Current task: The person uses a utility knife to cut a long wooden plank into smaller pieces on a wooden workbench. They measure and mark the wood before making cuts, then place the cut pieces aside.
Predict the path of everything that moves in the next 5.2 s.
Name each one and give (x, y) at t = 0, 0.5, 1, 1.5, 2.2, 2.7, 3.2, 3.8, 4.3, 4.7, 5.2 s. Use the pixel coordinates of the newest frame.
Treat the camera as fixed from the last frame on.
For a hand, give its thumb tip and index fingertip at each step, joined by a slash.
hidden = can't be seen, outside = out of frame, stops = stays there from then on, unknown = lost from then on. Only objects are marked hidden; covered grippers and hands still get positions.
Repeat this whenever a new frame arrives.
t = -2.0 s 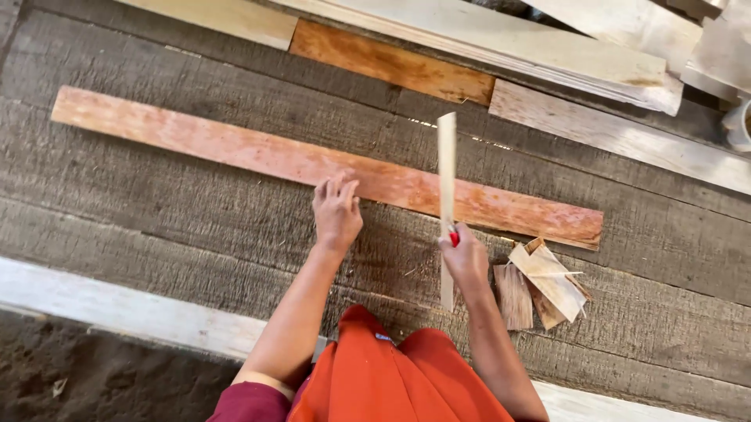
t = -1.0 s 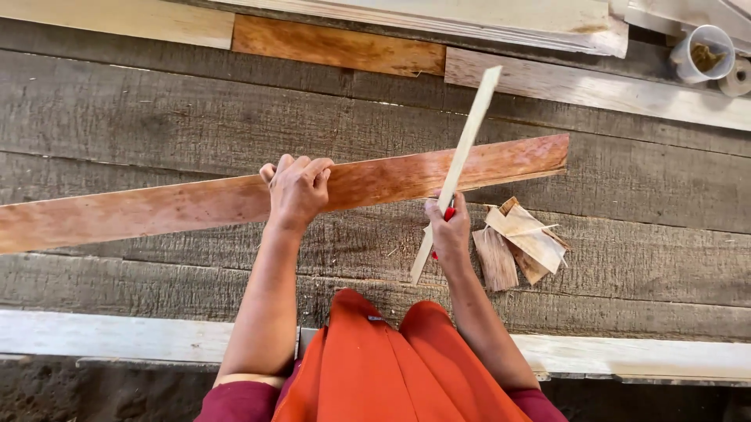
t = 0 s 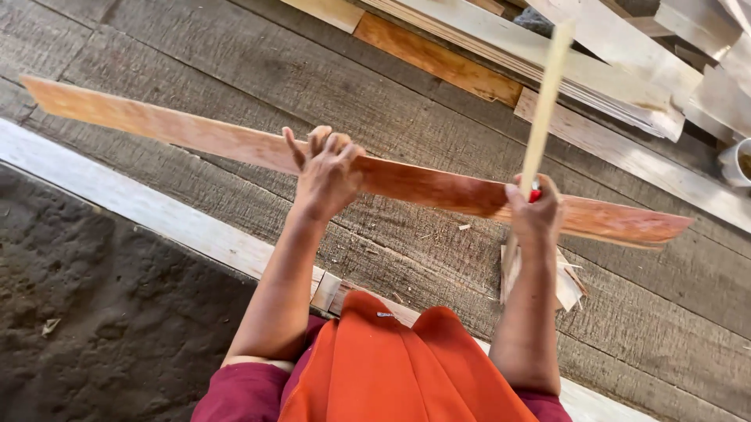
long reddish wooden veneer plank: (350, 171) (341, 188) (340, 174) (227, 120) (21, 61) outside outside outside outside outside outside
short pale wooden straightedge: (534, 158) (502, 204) (449, 175) (315, 120) (126, 60) outside outside outside outside outside outside
red utility knife: (534, 196) (477, 223) (422, 207) (289, 156) (110, 105) outside outside outside outside outside outside
left hand: (361, 167)/(361, 157) (411, 153)/(416, 145) (370, 145)/(372, 128) (199, 128)/(187, 108) outside/(5, 110) outside outside outside outside outside outside
right hand: (503, 191)/(512, 185) (478, 202)/(476, 199) (414, 184)/(419, 169) (261, 125)/(277, 127) (65, 71)/(100, 71) outside outside outside outside outside outside

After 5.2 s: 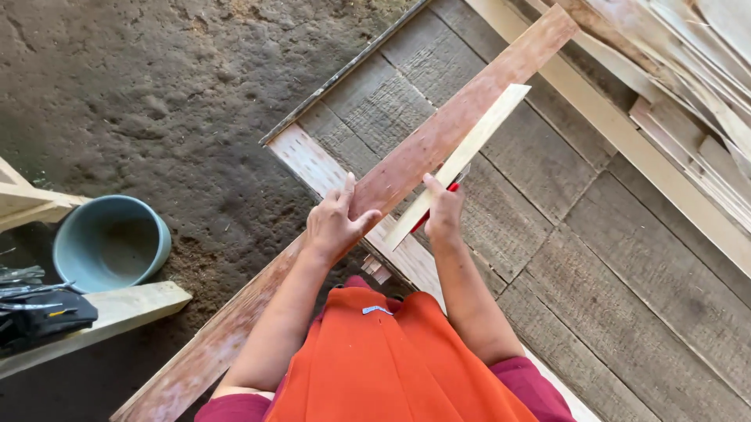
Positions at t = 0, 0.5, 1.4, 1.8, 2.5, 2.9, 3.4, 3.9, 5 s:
long reddish wooden veneer plank: (358, 209) (336, 191) (320, 165) (325, 165) (359, 127) (375, 109) (388, 99) (390, 93) (338, 146)
short pale wooden straightedge: (456, 165) (418, 149) (401, 94) (396, 96) (424, 100) stops
red utility knife: (444, 196) (412, 175) (400, 113) (397, 113) (441, 111) (476, 58) (482, 56) (483, 55) (414, 111)
left hand: (376, 214)/(353, 178) (353, 213)/(329, 164) (339, 178)/(318, 128) (338, 178)/(317, 129) (401, 121)/(394, 95) (416, 99)/(411, 74) (452, 77)/(448, 36) (454, 68)/(448, 39) (363, 145)/(347, 108)
right hand: (422, 170)/(432, 170) (396, 158)/(407, 150) (385, 108)/(401, 95) (381, 111)/(399, 96) (423, 98)/(442, 97) (469, 49)/(485, 35) (467, 38)/(483, 29) (467, 39)/(484, 26) (392, 107)/(401, 94)

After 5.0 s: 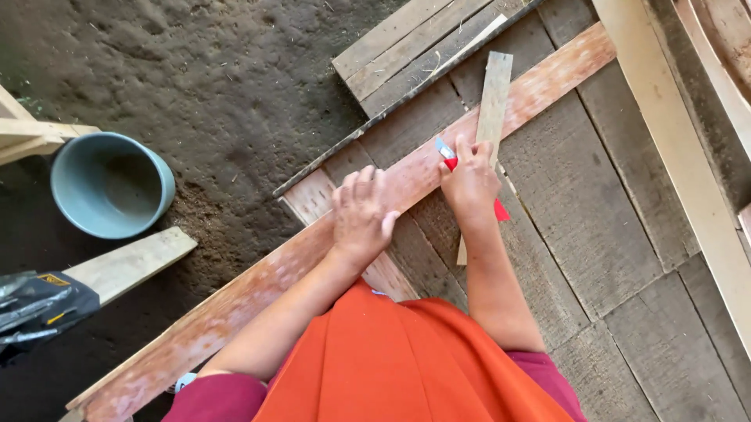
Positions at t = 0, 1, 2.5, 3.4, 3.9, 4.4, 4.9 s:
long reddish wooden veneer plank: (364, 209) (348, 224) (340, 221) stops
short pale wooden straightedge: (483, 158) (483, 158) (439, 187) (373, 239) (371, 258) stops
red utility knife: (467, 178) (450, 189) (438, 248) (419, 296) (421, 307) stops
left hand: (394, 217)/(383, 175) (363, 250)/(353, 216) (351, 257)/(349, 225) (349, 256)/(345, 228) (350, 258)/(343, 220) (351, 258)/(339, 216) (351, 256)/(340, 215)
right hand: (441, 166)/(456, 147) (416, 188)/(440, 156) (419, 231)/(442, 212) (384, 289)/(400, 250) (385, 302)/(400, 262) stops

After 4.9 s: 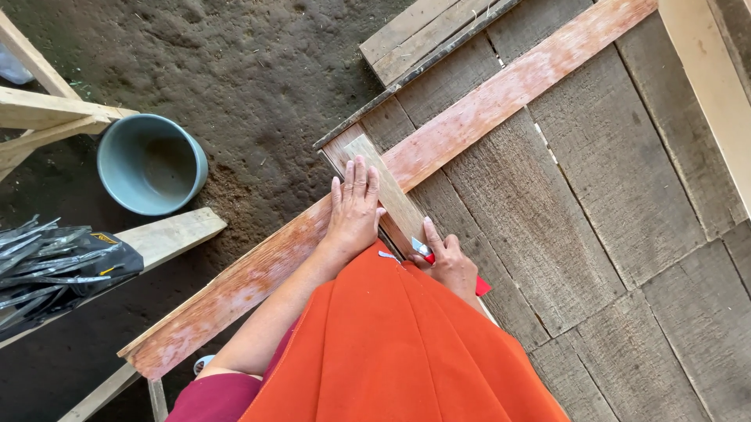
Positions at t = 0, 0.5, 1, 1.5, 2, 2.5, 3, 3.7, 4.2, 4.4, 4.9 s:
red utility knife: (447, 265) (447, 264) (445, 263) (445, 262) (450, 244) (426, 217) (422, 224) (412, 192) (416, 187) stops
left hand: (382, 214)/(373, 171) (381, 215)/(374, 171) (381, 215)/(374, 171) (386, 213)/(374, 170) (396, 210)/(372, 170) stops
right hand: (411, 260)/(428, 221) (411, 260)/(428, 219) (412, 258)/(427, 220) (412, 257)/(425, 220) (427, 245)/(442, 218) (393, 230)/(413, 189) (394, 227)/(405, 187) (395, 181)/(398, 169) (401, 184)/(410, 181) (408, 191)/(417, 186) (407, 181)/(415, 163)

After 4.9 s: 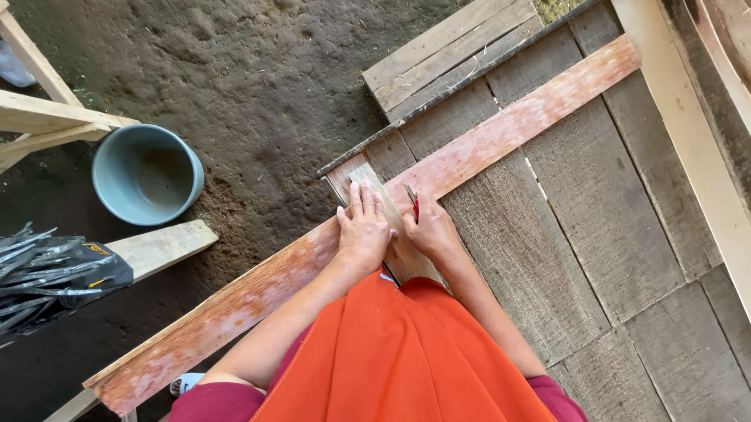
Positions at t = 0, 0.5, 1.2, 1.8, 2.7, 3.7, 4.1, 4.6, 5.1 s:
red utility knife: (417, 213) (398, 207) (398, 214) (409, 237) (393, 201) (404, 229) (411, 236) (417, 242) (419, 237)
left hand: (395, 235)/(375, 198) (384, 227)/(376, 198) (375, 220)/(376, 198) (395, 234)/(376, 198) (384, 223)/(376, 200) (393, 234)/(376, 196) stops
right hand: (406, 211)/(414, 194) (391, 205)/(397, 205) (396, 217)/(401, 214) (413, 241)/(416, 240) (388, 202)/(397, 207) (409, 234)/(409, 230) (417, 244)/(418, 242) (415, 246)/(424, 250) (414, 240)/(417, 246)

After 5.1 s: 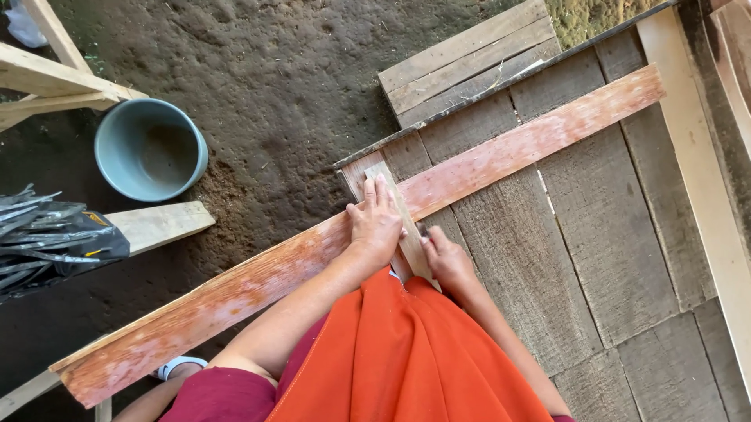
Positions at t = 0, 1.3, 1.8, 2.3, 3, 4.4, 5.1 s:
long reddish wooden veneer plank: (377, 209) (377, 209) (378, 220) (464, 262) (514, 229) stops
short pale wooden straightedge: (412, 244) (412, 239) (414, 258) (494, 296) (533, 265) (524, 261) (520, 262)
red utility knife: (427, 238) (426, 236) (427, 251) (507, 306) hidden hidden (548, 308)
left hand: (404, 235)/(389, 194) (387, 245)/(389, 196) (378, 259)/(392, 200) (451, 293)/(507, 251) (520, 238)/(551, 219) (524, 261)/(545, 221) (511, 263)/(538, 219)
right hand: (422, 240)/(424, 247) (402, 254)/(423, 240) (406, 273)/(428, 262) (479, 315)/(504, 309) (521, 260)/(546, 269) (498, 276)/(523, 274) (553, 288)/(556, 284)

